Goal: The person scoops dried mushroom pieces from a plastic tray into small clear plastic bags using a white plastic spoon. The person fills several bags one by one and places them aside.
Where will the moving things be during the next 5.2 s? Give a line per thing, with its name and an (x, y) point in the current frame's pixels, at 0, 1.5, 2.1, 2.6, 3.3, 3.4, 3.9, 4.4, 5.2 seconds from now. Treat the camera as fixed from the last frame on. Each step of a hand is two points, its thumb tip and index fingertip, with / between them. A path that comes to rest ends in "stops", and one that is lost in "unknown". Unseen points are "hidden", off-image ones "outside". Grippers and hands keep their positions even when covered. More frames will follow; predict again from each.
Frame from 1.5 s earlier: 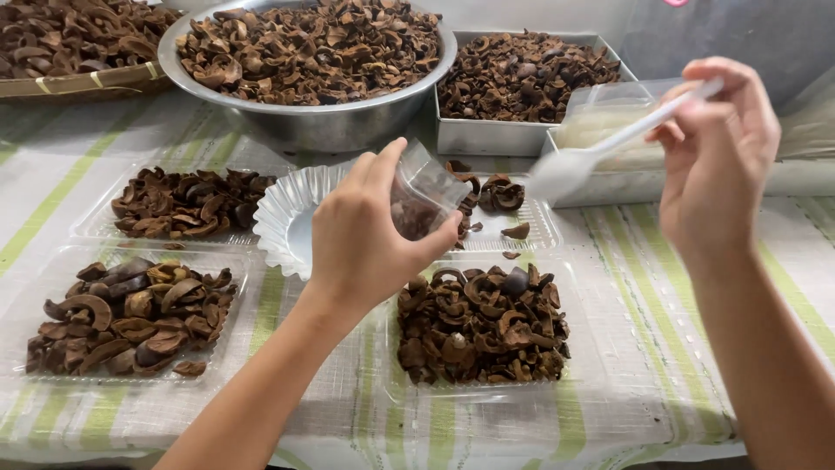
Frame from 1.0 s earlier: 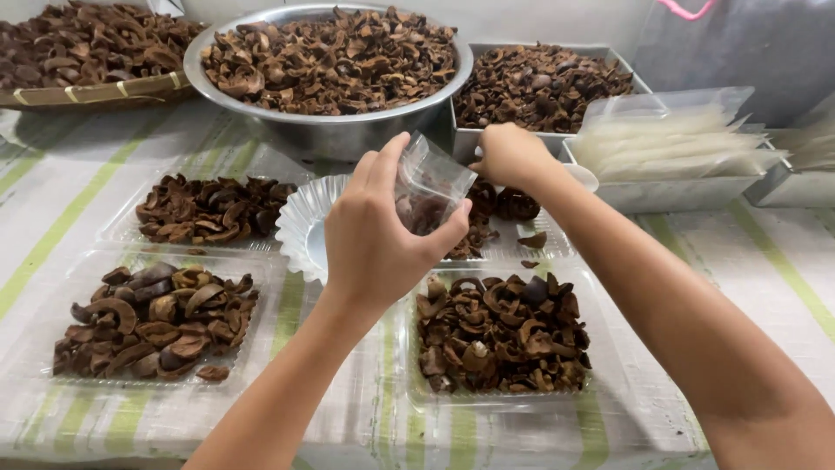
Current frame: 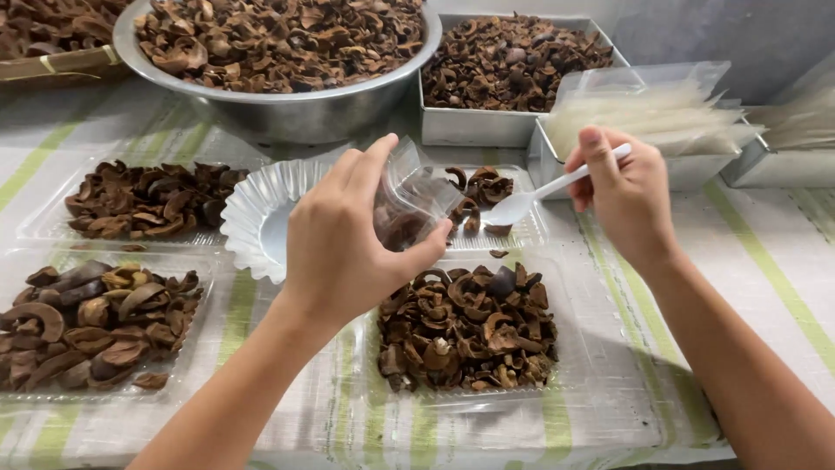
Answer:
white plastic spoon: (551, 188) (520, 188) (517, 208) (501, 207) (568, 175) (571, 201) (550, 224) (660, 241) (523, 218)
small clear zip bag: (412, 202) (416, 208) (416, 214) (420, 226) (380, 250) (399, 253) (433, 259) (435, 220) (409, 287)
left hand: (447, 224)/(396, 143) (449, 233)/(397, 156) (451, 243)/(406, 158) (463, 256)/(419, 167) (400, 256)/(450, 178) (436, 307)/(469, 182) (457, 311)/(476, 189) (419, 259)/(425, 148) (428, 241)/(439, 211)
right hand: (587, 135)/(568, 174) (545, 172)/(548, 181) (549, 186)/(557, 208) (530, 206)/(530, 202) (668, 174)/(650, 160) (688, 170)/(654, 173) (642, 204)/(610, 202) (673, 137)/(668, 131) (498, 234)/(505, 232)

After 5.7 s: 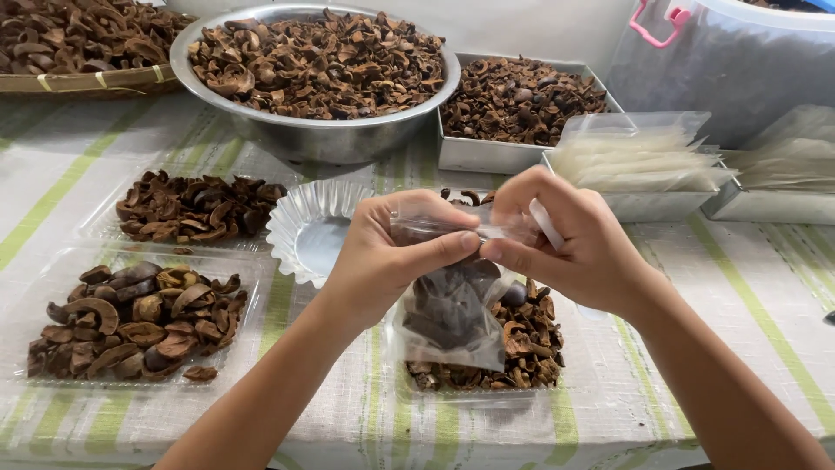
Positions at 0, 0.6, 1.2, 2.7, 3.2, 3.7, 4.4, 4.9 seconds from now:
white plastic spoon: (547, 226) (561, 219) (632, 213) hidden hidden hidden hidden (692, 155)
small clear zip bag: (453, 290) (471, 284) (523, 253) hidden hidden hidden (805, 209) (805, 209)
left hand: (473, 243)/(471, 229) (472, 229)/(482, 219) (486, 253)/(485, 186) (348, 163)/(398, 155) (356, 166)/(402, 160) (445, 215)/(458, 210) (463, 232)/(463, 222) (464, 231)/(464, 225)
right hand: (487, 248)/(502, 222) (501, 236)/(519, 236) (586, 227)/(585, 234) unknown

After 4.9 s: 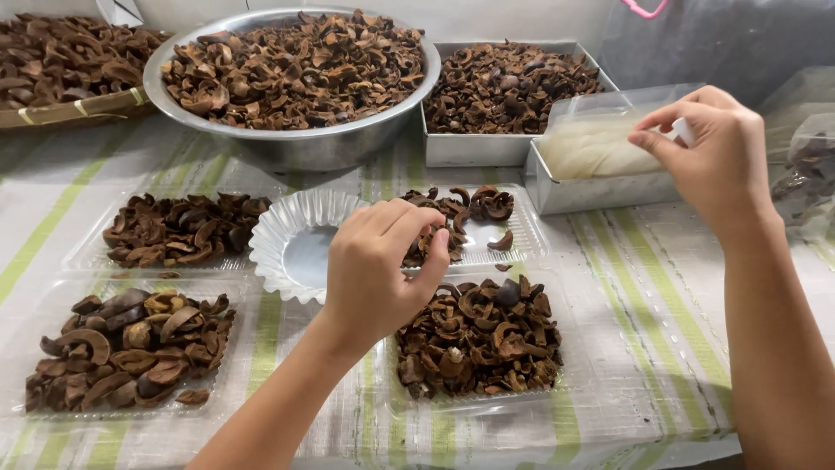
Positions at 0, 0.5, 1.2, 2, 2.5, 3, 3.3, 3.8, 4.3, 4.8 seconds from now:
white plastic spoon: (684, 132) (740, 88) (610, 258) (573, 213) (592, 200) (582, 185) (555, 197) (530, 211) (534, 203) (552, 183)
small clear zip bag: (633, 115) (639, 116) (410, 209) (473, 228) (423, 186) (437, 213) (425, 203) (432, 208) (433, 219) (440, 217)
left hand: (443, 235)/(443, 228) (457, 221)/(459, 258) (364, 132)/(481, 152) (509, 291)/(516, 240) (457, 227)/(444, 161) (481, 255)/(434, 173) (463, 235)/(420, 156) (475, 242)/(418, 163) (469, 261)/(421, 184) (477, 255)/(420, 178)
right hand: (630, 136)/(641, 128) (670, 63)/(681, 64) (547, 290)/(547, 230) (497, 263)/(517, 253) (643, 133)/(597, 183) (586, 175)/(581, 179) (578, 180)/(557, 193) (555, 193)/(541, 204) (579, 177)/(565, 189) (609, 175)/(589, 183)

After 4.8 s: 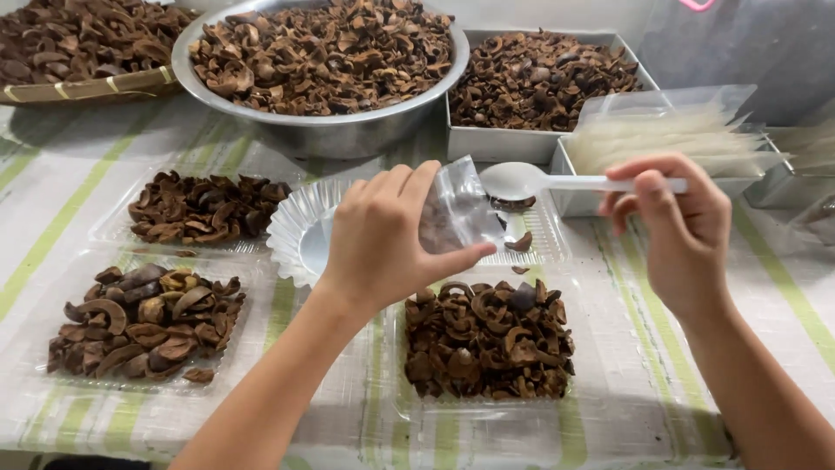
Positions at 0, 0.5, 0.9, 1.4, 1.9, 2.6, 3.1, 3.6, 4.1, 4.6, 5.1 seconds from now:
white plastic spoon: (577, 183) (533, 221) (550, 200) (545, 200) (575, 216) (556, 219) (576, 185) (541, 214) (531, 200) (527, 221) (540, 210)
small clear zip bag: (457, 211) (441, 198) (452, 216) (456, 217) (443, 205) (450, 217) (450, 214) (443, 203) (449, 217) (438, 199) (451, 219)
left hand: (492, 253)/(438, 170) (484, 232)/(430, 157) (489, 259)/(441, 173) (493, 262)/(439, 176) (483, 233)/(439, 179) (484, 258)/(444, 188) (484, 254)/(439, 180) (481, 237)/(423, 164) (489, 259)/(433, 180) (477, 227)/(422, 165) (483, 260)/(434, 188)
right hand: (639, 178)/(617, 185) (559, 222)/(541, 219) (598, 197)/(571, 199) (586, 207)/(576, 189) (621, 191)/(605, 208) (610, 196)/(589, 211) (641, 183)/(609, 183) (573, 213)/(555, 212) (573, 213)/(560, 205) (553, 223)/(539, 220) (587, 213)/(571, 205)

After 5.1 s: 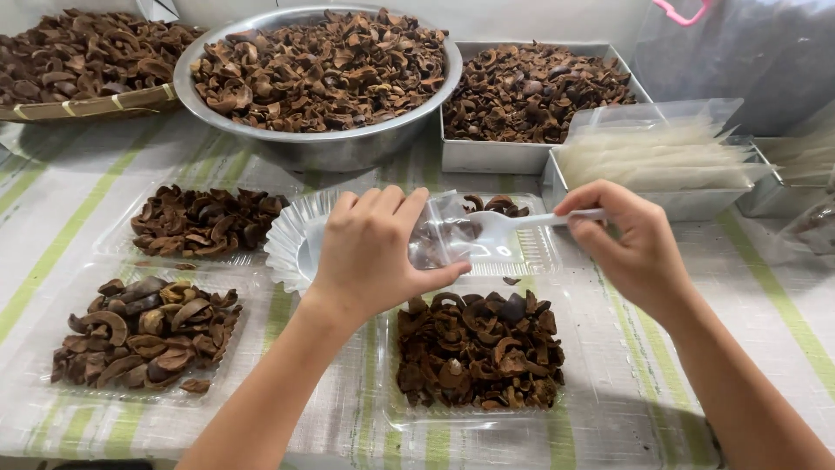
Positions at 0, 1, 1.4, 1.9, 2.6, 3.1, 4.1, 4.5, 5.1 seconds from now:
white plastic spoon: (528, 222) (519, 233) (538, 214) (536, 183) (545, 208) (522, 238) (538, 211) (520, 213) (517, 229)
small clear zip bag: (441, 232) (368, 179) (429, 224) (418, 210) (413, 206) (427, 210) (428, 218) (430, 219) (430, 225)
left hand: (472, 272)/(425, 202) (390, 213)/(400, 180) (460, 260)/(431, 192) (454, 230)/(405, 171) (456, 230)/(400, 157) (466, 240)/(417, 163) (464, 246)/(403, 182) (462, 250)/(404, 183) (456, 256)/(406, 188)
right hand: (574, 225)/(559, 217) (541, 241)/(526, 232) (581, 210)/(567, 211) (581, 196)/(562, 184) (582, 209)/(566, 208) (558, 229)/(542, 238) (570, 210)/(560, 207) (560, 214)/(546, 215) (554, 225)/(538, 226)

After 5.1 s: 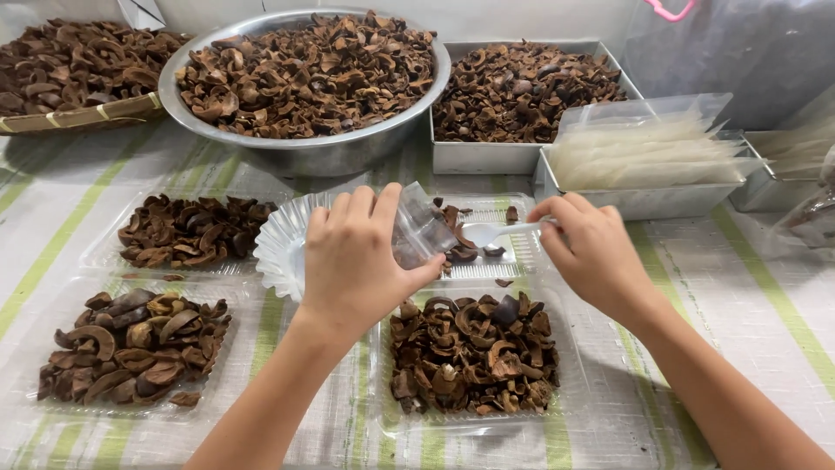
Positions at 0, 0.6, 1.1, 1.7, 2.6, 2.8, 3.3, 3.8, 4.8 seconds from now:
white plastic spoon: (509, 230) (501, 225) (523, 235) (521, 218) (500, 225) (514, 213) (518, 212) (496, 234) (507, 222)
small clear zip bag: (420, 228) (427, 236) (419, 225) (431, 237) (414, 243) (423, 227) (428, 241) (371, 215) (438, 237)
left hand: (447, 259)/(395, 191) (455, 272)/(406, 201) (454, 251)/(398, 192) (453, 274)/(417, 205) (451, 251)/(413, 214) (464, 254)/(414, 187) (465, 254)/(428, 220) (390, 200)/(402, 210) (472, 271)/(428, 195)
right hand: (546, 224)/(530, 225) (544, 226)/(523, 217) (552, 227)/(539, 228) (565, 213)/(546, 206) (538, 226)/(512, 222) (568, 210)/(541, 210) (586, 211)/(558, 206) (541, 235)/(523, 230) (582, 210)/(550, 211)

